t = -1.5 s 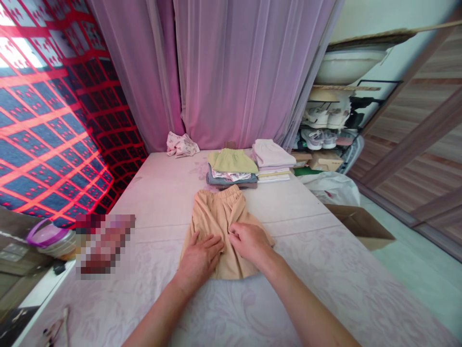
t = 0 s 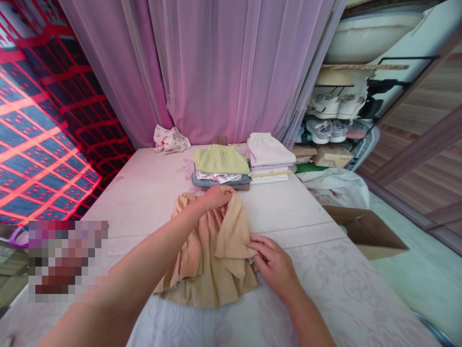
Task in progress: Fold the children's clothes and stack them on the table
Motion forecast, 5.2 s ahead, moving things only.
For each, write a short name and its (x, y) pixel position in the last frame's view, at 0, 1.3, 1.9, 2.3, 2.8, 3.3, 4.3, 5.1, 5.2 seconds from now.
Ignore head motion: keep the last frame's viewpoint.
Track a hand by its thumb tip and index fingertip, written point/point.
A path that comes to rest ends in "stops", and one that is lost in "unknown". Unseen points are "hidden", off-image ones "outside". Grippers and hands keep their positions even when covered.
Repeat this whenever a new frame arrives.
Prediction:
tan pleated skirt: (213, 251) (212, 251) (210, 252) (209, 250) (210, 246) (209, 245) (211, 240) stops
left hand: (231, 198)/(238, 197) (224, 230)/(234, 216) (240, 221)/(239, 206) (241, 224)/(240, 207) (183, 271)/(188, 267) (175, 262)/(181, 250) (177, 249)/(175, 249) (173, 246)/(170, 225) (175, 245)/(172, 222)
right hand: (258, 255)/(246, 245) (263, 261)/(250, 261) (240, 266)/(235, 245) (239, 276)/(235, 247) (235, 276)/(231, 254) (222, 283)/(221, 259) (202, 246)/(204, 239) (176, 288)/(183, 251) (172, 305)/(184, 251)

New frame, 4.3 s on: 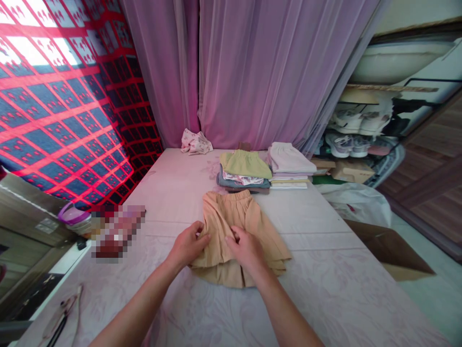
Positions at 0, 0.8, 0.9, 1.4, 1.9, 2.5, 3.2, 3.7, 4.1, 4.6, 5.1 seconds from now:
tan pleated skirt: (237, 231) (237, 231) (237, 231) (250, 232) (252, 234) (255, 241) (246, 232) (247, 211) (244, 222) (243, 225) (242, 228)
left hand: (209, 235)/(205, 235) (207, 231)/(201, 214) (210, 230)/(204, 212) (225, 218)/(229, 205) (229, 193)/(237, 194) (249, 200)/(251, 201) (226, 198)/(231, 195) (217, 231)/(226, 216) (224, 224)/(224, 223) (222, 237)/(224, 222) (222, 238)/(224, 222)
right hand: (229, 236)/(229, 230) (210, 266)/(213, 238) (206, 279)/(213, 238) (237, 249)/(231, 224) (257, 240)/(251, 233) (289, 243)/(290, 234) (270, 238)/(264, 227) (285, 237)/(269, 225) (276, 230)/(264, 223) (257, 205)/(245, 199) (255, 210)/(250, 208)

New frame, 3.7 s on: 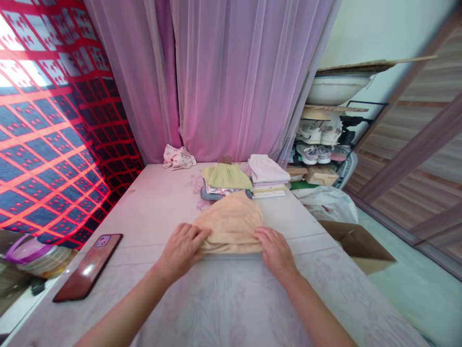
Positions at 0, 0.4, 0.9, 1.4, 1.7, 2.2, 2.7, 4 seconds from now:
tan pleated skirt: (231, 225) (228, 236) (228, 239) (227, 243) (229, 244) (229, 245) (223, 244) (230, 174)
left hand: (201, 250)/(210, 232) (208, 242)/(208, 240) (208, 256)/(209, 239) (208, 256)/(209, 239) (208, 256)/(209, 238) (212, 258)/(209, 237) (193, 238)/(185, 224) (226, 188)/(224, 177)
right hand: (268, 247)/(253, 237) (259, 241)/(248, 235) (240, 218)/(229, 212) (240, 223)/(234, 220) (243, 218)/(243, 223) (246, 217)/(247, 214) (232, 232)/(232, 212) unknown

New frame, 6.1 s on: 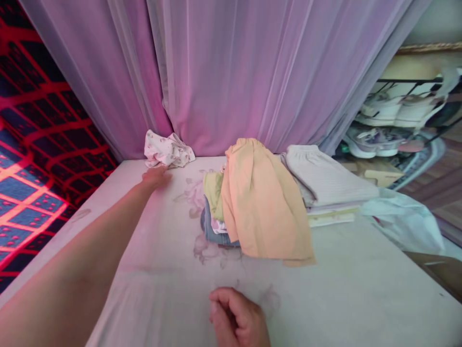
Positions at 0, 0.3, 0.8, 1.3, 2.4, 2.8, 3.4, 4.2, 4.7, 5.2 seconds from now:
tan pleated skirt: (263, 202) (263, 202) (263, 202) (263, 202) (263, 202) (263, 202) (263, 202) (263, 202) (263, 202) (261, 185)
white printed long-sleeve shirt: (167, 151) (161, 158) (146, 299) outside hidden outside outside outside outside outside
stack of folded green, floral and gray clothes: (215, 212) (215, 212) (215, 212) (215, 212) (215, 212) (215, 212) (215, 212) (215, 212) (215, 212) (237, 215)
left hand: (171, 175)/(168, 169) (161, 193)/(163, 184) outside outside unknown
right hand: (215, 304)/(206, 305) (215, 295)/(208, 296) (191, 331)/(193, 291) unknown

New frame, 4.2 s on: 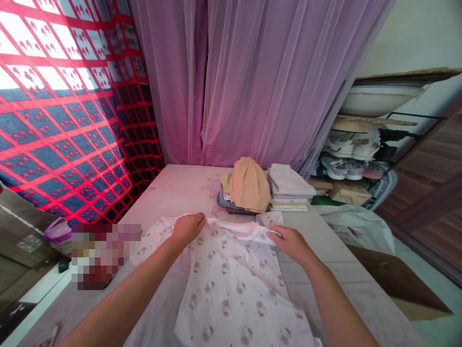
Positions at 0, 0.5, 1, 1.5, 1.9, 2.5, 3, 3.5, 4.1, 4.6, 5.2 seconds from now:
tan pleated skirt: (250, 184) (250, 184) (252, 179) (250, 174) (249, 169) stops
white printed long-sleeve shirt: (237, 280) (233, 274) (240, 267) (242, 264) (241, 260) (232, 272) (241, 281) (239, 258) (239, 255) (236, 259) (229, 252)
stack of folded green, floral and gray clothes: (227, 195) (227, 195) (239, 195) (240, 190) (239, 185) (238, 190) stops
left hand: (203, 220)/(203, 222) (234, 220)/(240, 211) (244, 208)/(256, 194) (245, 196)/(254, 187) (242, 198)/(252, 182) (188, 233)/(187, 224) (186, 224)/(182, 226) (195, 219)/(192, 208) (199, 255)/(197, 260) (199, 262)/(200, 262) (201, 268)/(204, 266)
right hand: (270, 233)/(271, 240) (276, 232)/(273, 230) (277, 234)/(272, 233) (279, 234)/(274, 232) (279, 234)/(274, 233) (280, 238)/(275, 229) (304, 237)/(297, 240) (276, 224)/(274, 212) (283, 267)/(282, 271) (265, 254)/(259, 245) (201, 210)/(204, 203)

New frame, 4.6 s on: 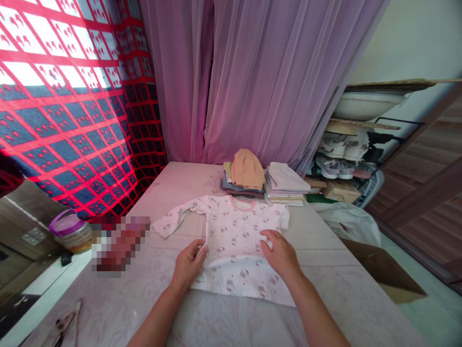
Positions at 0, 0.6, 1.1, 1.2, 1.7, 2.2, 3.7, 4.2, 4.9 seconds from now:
white printed long-sleeve shirt: (238, 246) (232, 240) (233, 236) (229, 222) (232, 215) (232, 246) (226, 246) (235, 254) (232, 251)
left hand: (205, 248)/(205, 249) (207, 254)/(209, 253) (207, 253)/(209, 243) (199, 230)/(200, 228) (213, 246)/(220, 245) (203, 242)/(202, 248) (184, 216)/(184, 210) (193, 214)/(193, 208) (195, 214)/(191, 215)
right hand: (265, 241)/(259, 234) (204, 204)/(206, 198) (223, 175)/(220, 176) (234, 157)/(230, 156) (294, 198)/(295, 195) (286, 220)/(280, 218) (274, 228)/(279, 229) (306, 263)/(305, 264) (269, 209)/(268, 208)

